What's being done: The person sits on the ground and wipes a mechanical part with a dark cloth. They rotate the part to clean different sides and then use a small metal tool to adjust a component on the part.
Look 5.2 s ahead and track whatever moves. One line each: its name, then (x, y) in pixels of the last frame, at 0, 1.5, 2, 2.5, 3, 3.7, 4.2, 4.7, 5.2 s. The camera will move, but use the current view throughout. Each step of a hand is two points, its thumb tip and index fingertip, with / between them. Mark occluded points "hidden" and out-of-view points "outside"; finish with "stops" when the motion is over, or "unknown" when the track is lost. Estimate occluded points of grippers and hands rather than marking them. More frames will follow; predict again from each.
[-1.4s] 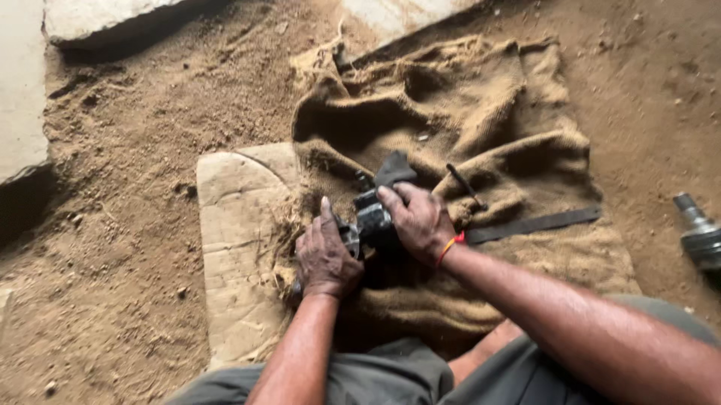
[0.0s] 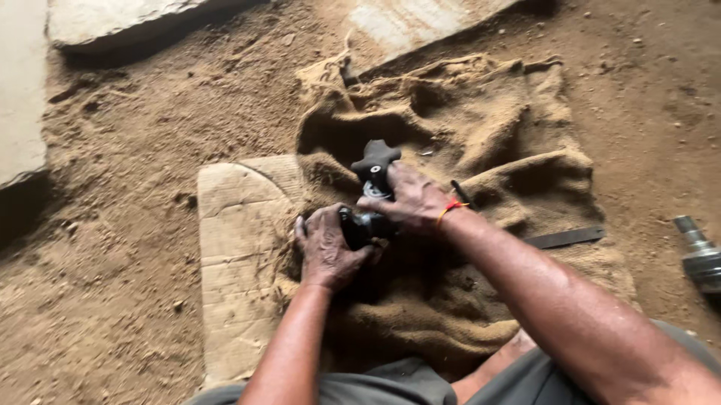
black metal gearbox with lever arm: (374, 223) (368, 215) (368, 213) (379, 212) (393, 199) (395, 191) (393, 193) (396, 188) (386, 193)
dark cloth: (376, 163) (383, 160) (395, 166) (405, 174) (341, 189) (343, 183) (358, 197) (358, 193) (326, 184)
left hand: (379, 248)/(343, 208) (377, 246)/(343, 209) (376, 243)/(345, 208) (376, 244)/(344, 204) (354, 224)/(343, 198) (354, 225)/(342, 198) (343, 218)/(338, 190) (354, 222)/(338, 200) (361, 236)/(339, 202)
right hand: (365, 205)/(387, 175) (362, 217)/(394, 181) (376, 226)/(393, 187) (404, 198)/(404, 182) (340, 280)/(345, 179) (342, 266)/(342, 174) (350, 282)/(349, 198) (340, 267)/(354, 196) (305, 206)/(344, 161)

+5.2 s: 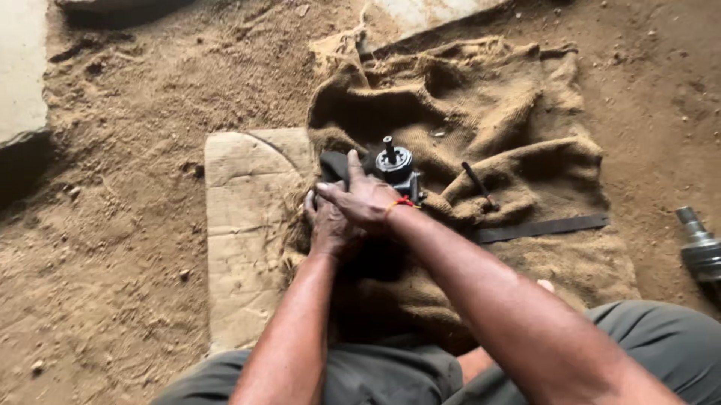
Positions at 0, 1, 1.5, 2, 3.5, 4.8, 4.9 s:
black metal gearbox with lever arm: (397, 181) (405, 187) (394, 195) (407, 193) (362, 205) (379, 203) (384, 199)
dark cloth: (340, 168) (372, 187) (430, 263) (479, 184) (385, 174) (405, 171) (401, 171)
left hand: (369, 222)/(349, 188) (366, 216)/(349, 180) (374, 232)/(355, 171) (425, 213)/(411, 204) (384, 165)/(384, 142) (413, 157)/(397, 158) (406, 153)/(391, 156)
right hand: (319, 187)/(359, 146) (340, 262)/(360, 196) (461, 274)/(470, 251) (480, 216)/(481, 167) (647, 124)/(631, 109) (407, 209)/(420, 176) (407, 212)/(421, 182)

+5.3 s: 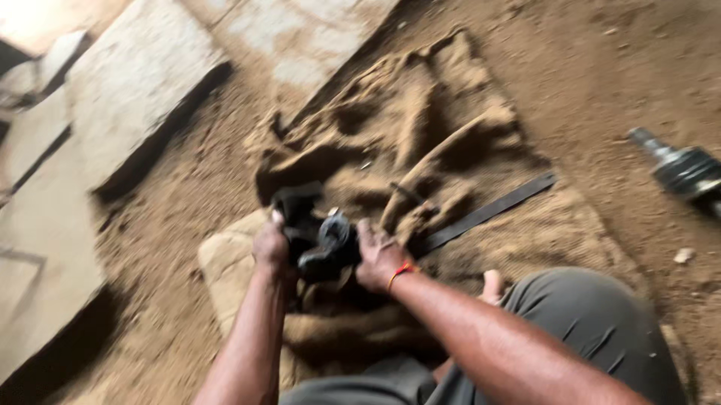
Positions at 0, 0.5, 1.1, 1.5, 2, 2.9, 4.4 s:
black metal gearbox with lever arm: (332, 250) (338, 259) (340, 255) (347, 249) (345, 247) (354, 250) (342, 252)
dark cloth: (297, 211) (346, 230) (286, 235) (343, 219) (307, 231) (350, 210) (239, 237)
left hand: (302, 214)/(312, 217) (351, 219)/(352, 216) (269, 231)/(287, 221) (325, 224)/(325, 221) (283, 242)/(305, 231) (327, 204)/(332, 211) (215, 222)/(228, 213)
right hand: (366, 257)/(366, 215) (371, 262)/(373, 232) (374, 263)/(373, 229) (373, 256)/(375, 225) (373, 259)/(373, 228) (366, 259)/(371, 245) (381, 259)/(380, 231)

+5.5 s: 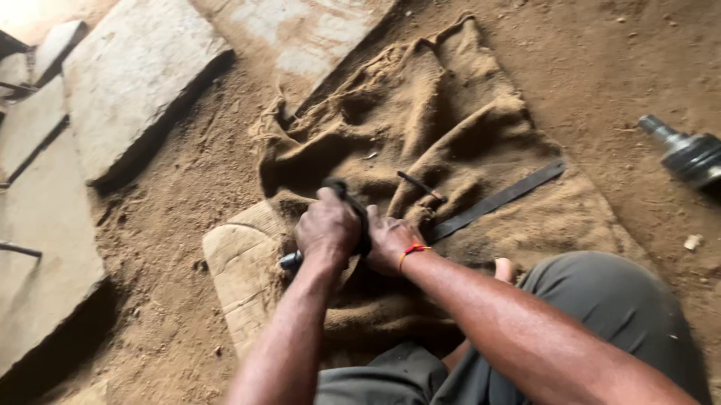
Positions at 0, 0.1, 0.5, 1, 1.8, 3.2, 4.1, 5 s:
black metal gearbox with lever arm: (358, 239) (363, 237) (359, 232) (347, 241) (345, 239) (338, 239) (334, 242) (327, 222)
dark cloth: (346, 200) (352, 195) (360, 203) (276, 155) (310, 167) (311, 254) (285, 238) (276, 209)
left hand: (348, 196)/(337, 203) (352, 198)/(338, 203) (352, 212)/(342, 200) (252, 141)/(238, 133) (291, 158)/(288, 154) (292, 264)/(296, 244) (270, 248)/(275, 239) (257, 210)/(279, 207)
right hand: (367, 243)/(377, 213) (375, 242)/(379, 198) (372, 242)/(383, 207) (379, 247)/(381, 213) (381, 247)/(382, 203) (381, 247)/(381, 209) (380, 247)/(382, 213) (352, 216)/(357, 209)

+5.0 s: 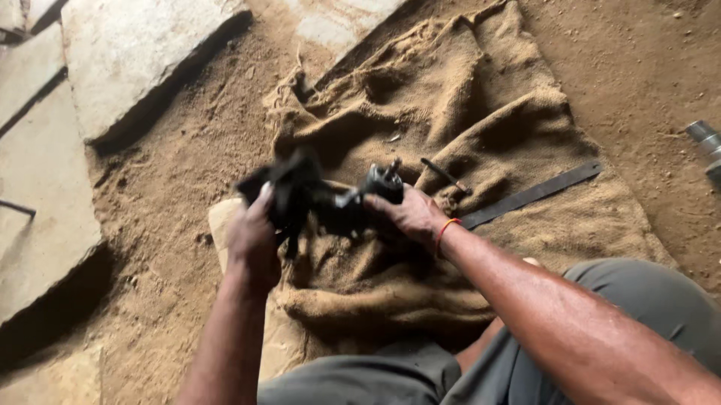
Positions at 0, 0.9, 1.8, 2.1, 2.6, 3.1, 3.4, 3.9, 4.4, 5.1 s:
black metal gearbox with lever arm: (354, 209) (367, 186) (360, 194) (365, 191) (371, 195) (367, 175) (414, 218) (414, 218) (414, 218) (394, 222)
dark cloth: (287, 191) (325, 159) (333, 229) (327, 180) (347, 220) (394, 184) (378, 156) (370, 224) (363, 214) (351, 170)
left hand: (268, 191)/(290, 190) (306, 155)/(320, 172) (324, 188)/(346, 196) (328, 198)/(341, 200) (358, 219)/(362, 192) (363, 215)/(361, 195) (358, 176)/(351, 179) (341, 264)/(338, 263) (313, 217)/(300, 222) (333, 132)/(338, 138)
right hand: (368, 202)/(371, 196) (359, 222)/(369, 153) (364, 226)/(371, 174) (359, 212)/(373, 169) (359, 212)/(375, 157) (376, 206)/(364, 185) (396, 186)/(379, 174) (404, 151)/(410, 159) (375, 156)/(368, 150) (360, 197)/(374, 171)

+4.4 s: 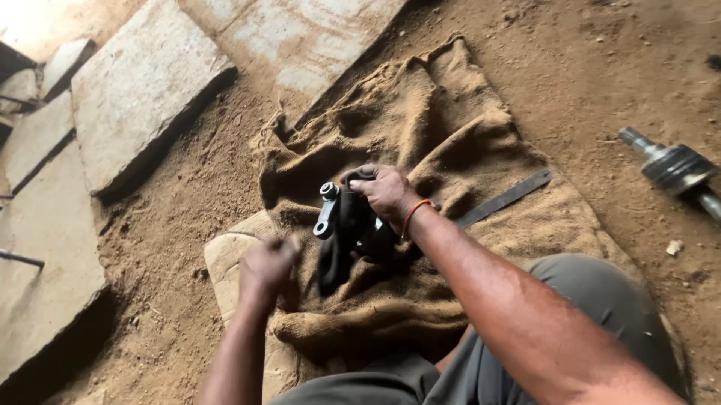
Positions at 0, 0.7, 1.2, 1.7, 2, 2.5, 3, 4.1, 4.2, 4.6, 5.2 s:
black metal gearbox with lever arm: (356, 225) (345, 233) (342, 226) (338, 227) (335, 226) (325, 230) (333, 233) (359, 237) (355, 234) (350, 244) (341, 237)
dark cloth: (340, 236) (327, 196) (331, 186) (328, 183) (341, 187) (341, 193) (350, 193) (351, 221) (330, 349) (368, 222) (351, 199)
left hand: (296, 242)/(285, 247) (311, 165)/(317, 170) (292, 174)/(310, 170) (285, 166)/(300, 161) (292, 158)/(297, 163) (311, 242)/(316, 231) (341, 227)/(321, 228) (330, 196)/(317, 210) (326, 194)/(320, 218) (331, 197)/(321, 208) (332, 194)/(327, 207)
right hand: (349, 183)/(343, 179) (333, 219)/(346, 196) (350, 186)/(354, 192) (350, 209)/(348, 192) (338, 207)/(351, 195) (335, 208)/(342, 192) (341, 203)/(346, 192) (354, 281)/(354, 236) (334, 352)/(335, 340) (380, 207)/(371, 211) (345, 213)/(334, 204)

